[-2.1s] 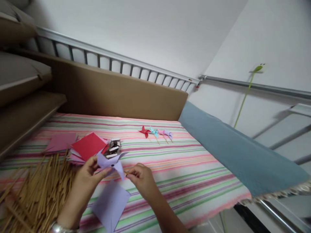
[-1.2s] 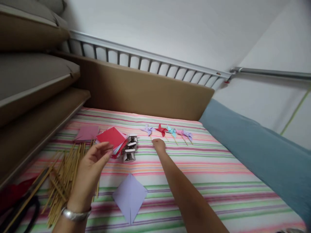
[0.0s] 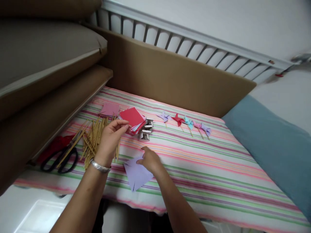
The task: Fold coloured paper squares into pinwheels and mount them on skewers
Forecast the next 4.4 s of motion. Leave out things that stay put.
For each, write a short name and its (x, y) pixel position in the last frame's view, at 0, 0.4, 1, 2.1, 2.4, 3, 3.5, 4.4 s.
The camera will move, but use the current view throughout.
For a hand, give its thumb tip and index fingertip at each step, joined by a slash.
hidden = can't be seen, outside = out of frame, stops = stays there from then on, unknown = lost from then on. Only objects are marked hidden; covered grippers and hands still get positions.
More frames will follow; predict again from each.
purple paper square: (138, 172) (147, 160) (148, 156) (147, 152) (147, 151) (145, 138) (142, 132) (149, 134)
left hand: (130, 125)/(129, 123) (147, 139)/(147, 140) (153, 151)/(151, 154) (149, 147)/(148, 151) (147, 145)/(148, 148) (139, 135)/(144, 134) (137, 130)/(141, 129) (148, 133)/(153, 132)
right hand: (138, 162)/(141, 149) (153, 152)/(154, 151) (152, 145)/(151, 142) (155, 142)/(153, 144) (156, 142)/(154, 142) (164, 136)/(164, 132) (155, 142)/(153, 137) (159, 140)/(156, 138)

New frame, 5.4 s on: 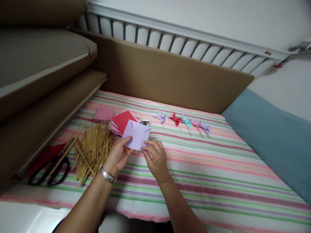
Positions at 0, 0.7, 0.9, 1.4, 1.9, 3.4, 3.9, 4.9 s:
purple paper square: (137, 135) (135, 138) (136, 137) (142, 141) (144, 141) (139, 143) (131, 141) (139, 145)
left hand: (132, 137)/(132, 133) (137, 138)/(136, 134) (138, 139)/(136, 136) (144, 143)/(142, 140) (146, 144)/(147, 143) (139, 143)/(138, 142) (131, 140)/(130, 137) (142, 148)/(142, 146)
right hand: (145, 149)/(141, 149) (140, 153)/(137, 153) (139, 152)/(137, 152) (145, 146)/(144, 148) (147, 145)/(147, 146) (151, 144)/(153, 135) (142, 153)/(138, 152) (143, 149)/(143, 150)

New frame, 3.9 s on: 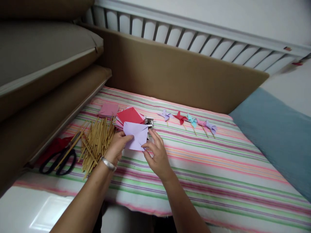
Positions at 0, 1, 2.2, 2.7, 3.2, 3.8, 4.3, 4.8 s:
purple paper square: (136, 137) (144, 141) (153, 149) (150, 143) (135, 136) (146, 143) (146, 143) (150, 153)
left hand: (135, 136)/(134, 134) (147, 144)/(146, 142) (150, 146)/(148, 141) (151, 142)/(150, 140) (136, 135)/(134, 133) (148, 143)/(148, 141) (149, 145)/(149, 142) (149, 154)/(148, 155)
right hand: (146, 149)/(142, 148) (147, 146)/(147, 147) (153, 150)/(153, 134) (152, 142)/(156, 132) (148, 149)/(141, 144) (148, 144)/(148, 145) (149, 145)/(148, 146) (154, 152)/(150, 138)

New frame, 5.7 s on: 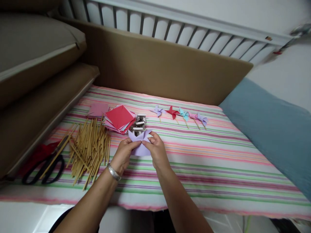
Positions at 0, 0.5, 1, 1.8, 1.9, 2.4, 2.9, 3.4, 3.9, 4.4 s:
purple paper square: (141, 142) (125, 135) (125, 137) (132, 141) (134, 141) (136, 142) (114, 130) (77, 122) (91, 129) (97, 128)
left hand: (143, 140)/(143, 139) (127, 134)/(126, 132) (128, 135)/(127, 133) (135, 140)/(134, 138) (138, 141)/(137, 139) (139, 142)/(139, 141) (115, 131)/(114, 128) (79, 126)/(75, 124) (92, 129)/(94, 127) (98, 129)/(98, 127)
right hand: (142, 140)/(146, 132) (139, 149)/(133, 141) (136, 147)/(133, 146) (138, 145)/(136, 145) (139, 144)/(138, 144) (141, 143)/(140, 144) (143, 141)/(144, 136) (140, 136)/(138, 136) (134, 133)/(137, 132) (136, 130)/(138, 130)

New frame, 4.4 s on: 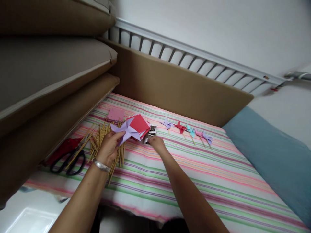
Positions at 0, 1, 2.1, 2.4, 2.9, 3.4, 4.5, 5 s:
purple paper square: (126, 131) (130, 132) (133, 135) (132, 134) (133, 135) (139, 137) (151, 144) (151, 145)
small metal pin: hidden hidden (150, 157) (152, 157) (149, 153) (156, 144) stops
left hand: (128, 132)/(126, 130) (131, 134)/(128, 133) (135, 136)/(133, 133) (134, 135)/(132, 133) (135, 136)/(134, 134) (140, 137)/(138, 134) (156, 144)/(155, 141) (156, 145)/(155, 141)
right hand: (148, 138)/(150, 139) (150, 165)/(147, 163) (152, 158)/(149, 158) (155, 157)/(151, 156) (151, 154)/(146, 155) (158, 145)/(155, 144) (157, 146)/(155, 147) (156, 147)/(154, 148)

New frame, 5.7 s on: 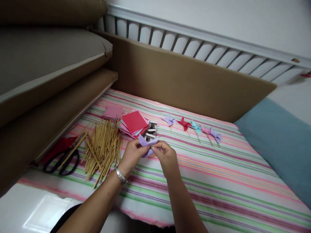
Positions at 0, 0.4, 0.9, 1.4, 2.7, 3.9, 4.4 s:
purple paper square: (148, 145) (150, 146) (150, 146) (151, 146) (102, 122) (155, 155) (154, 155)
wooden skewer: hidden hidden hidden hidden (121, 155) (154, 145) (153, 145)
left hand: (152, 146)/(152, 144) (153, 147)/(153, 143) (154, 147)/(153, 143) (153, 146)/(153, 144) (105, 125)/(100, 129) (153, 150)/(154, 150) (151, 149)/(153, 149)
right hand: (153, 146)/(153, 148) (153, 146)/(154, 148) (154, 146)/(154, 148) (154, 146)/(155, 148) (119, 148)/(121, 148) (155, 147)/(154, 147) (155, 147)/(153, 147)

